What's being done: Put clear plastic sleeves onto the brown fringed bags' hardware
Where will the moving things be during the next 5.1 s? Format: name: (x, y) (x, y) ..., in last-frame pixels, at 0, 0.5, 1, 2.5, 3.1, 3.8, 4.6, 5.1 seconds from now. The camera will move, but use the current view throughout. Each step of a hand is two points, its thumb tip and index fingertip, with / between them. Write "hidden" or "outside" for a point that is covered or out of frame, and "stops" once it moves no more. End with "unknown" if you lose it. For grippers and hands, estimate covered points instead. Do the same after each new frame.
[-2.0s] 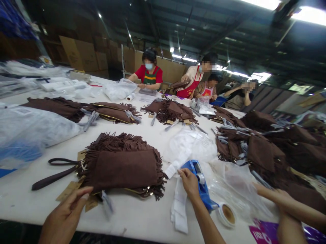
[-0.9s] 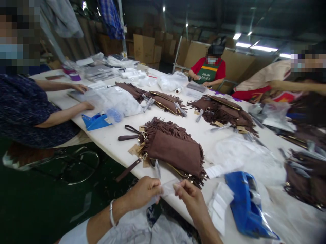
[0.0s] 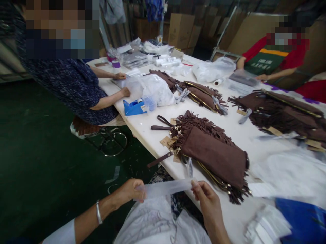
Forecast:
clear plastic sleeve: (166, 188) (153, 188) (142, 178) (145, 173) (148, 167) (168, 157) (171, 154) (171, 156)
left hand: (148, 195)/(144, 194) (136, 194)/(132, 202) (146, 176)/(142, 180) (145, 171)/(148, 171) (150, 167)/(151, 170) (169, 154)/(172, 154) (172, 149)/(174, 151) (174, 148)/(176, 151)
right hand: (194, 184)/(194, 192) (176, 180)/(179, 191) (158, 166)/(157, 171) (155, 164)/(156, 170) (175, 152)/(173, 153) (175, 155)/(172, 159) (180, 155)/(179, 148) (178, 156)/(177, 157)

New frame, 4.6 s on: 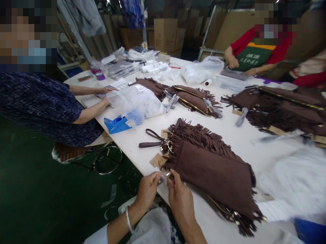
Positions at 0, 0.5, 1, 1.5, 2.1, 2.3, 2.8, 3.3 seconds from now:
clear plastic sleeve: (161, 180) (161, 183) (150, 199) (143, 206) (153, 194) (153, 193) (162, 187) (158, 189)
left hand: (161, 175)/(166, 175) (164, 172)/(168, 174) (171, 171)/(171, 174) (175, 171)/(171, 175) (172, 172)/(169, 176) (171, 171)/(171, 176) (173, 174)/(172, 174) (167, 175)/(168, 175)
right hand: (172, 182)/(171, 171) (169, 184)/(169, 182) (165, 183)/(165, 191) (164, 184)/(161, 187) (171, 179)/(167, 186) (172, 179)/(168, 185) (167, 181)/(165, 183) (171, 180)/(169, 188)

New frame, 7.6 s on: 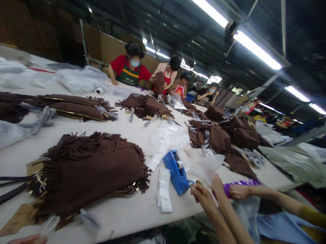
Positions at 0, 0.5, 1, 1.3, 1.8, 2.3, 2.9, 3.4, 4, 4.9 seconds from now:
piece of clear tape: (192, 186) (195, 187) (133, 214) outside (30, 239) (23, 243) (33, 236) (29, 239) (27, 241) outside
right hand: (192, 188)/(193, 194) (193, 188)/(195, 194) (135, 215)/(135, 212) (46, 243)/outside (45, 235)/(31, 243) (37, 236)/outside (49, 229)/(46, 225) (42, 235)/(42, 230) (50, 232)/(27, 240) (54, 229)/(35, 242)

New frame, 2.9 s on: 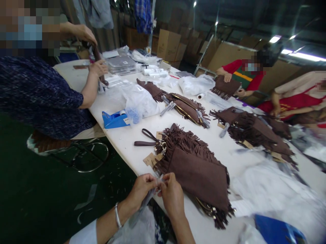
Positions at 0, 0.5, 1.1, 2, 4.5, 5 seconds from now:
clear plastic sleeve: (147, 199) (146, 203) (153, 185) (144, 199) (153, 205) (146, 208)
right hand: (164, 184)/(164, 179) (162, 184)/(162, 180) (165, 186)/(157, 179) (166, 186)/(159, 184) (161, 187)/(159, 186) (164, 189)/(157, 187)

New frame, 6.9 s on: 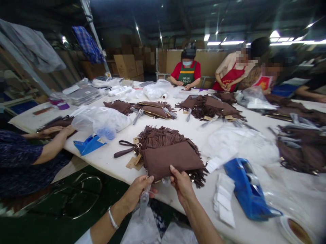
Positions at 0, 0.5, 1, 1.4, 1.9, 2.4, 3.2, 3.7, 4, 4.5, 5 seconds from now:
brown fringed bag: (172, 159) (209, 147) hidden hidden hidden hidden hidden hidden hidden hidden hidden
clear plastic sleeve: (145, 199) (194, 166) hidden hidden hidden hidden hidden hidden hidden hidden hidden
right hand: (172, 166)/(174, 170) (239, 141)/(235, 145) (287, 144)/(278, 142) (177, 160)/(172, 153) (189, 169)/(181, 162) (147, 173)/(148, 175) (151, 181)/(153, 177) (180, 194)/(179, 194) (227, 207)/(229, 199) (233, 203)/(235, 210) (236, 202)/(234, 208)

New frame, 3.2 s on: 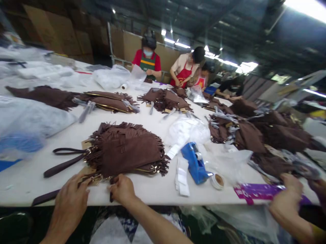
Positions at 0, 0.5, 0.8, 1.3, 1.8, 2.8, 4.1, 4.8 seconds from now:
clear plastic sleeve: hidden hidden (184, 173) (185, 174) (186, 175) (156, 192) (76, 223) (84, 213)
left hand: (91, 190)/(94, 181) (120, 185)/(118, 181) (123, 184)/(120, 182) (151, 187)/(152, 181) (186, 184)/(187, 172) (155, 195)/(151, 199) (77, 221)/(75, 230) (85, 217)/(86, 221)
right hand: (112, 189)/(115, 183) (147, 190)/(146, 191) (184, 184)/(186, 177) (188, 179)/(190, 183) (190, 178)/(189, 182) (165, 187)/(161, 185) (96, 183)/(106, 185) (92, 187)/(98, 191)

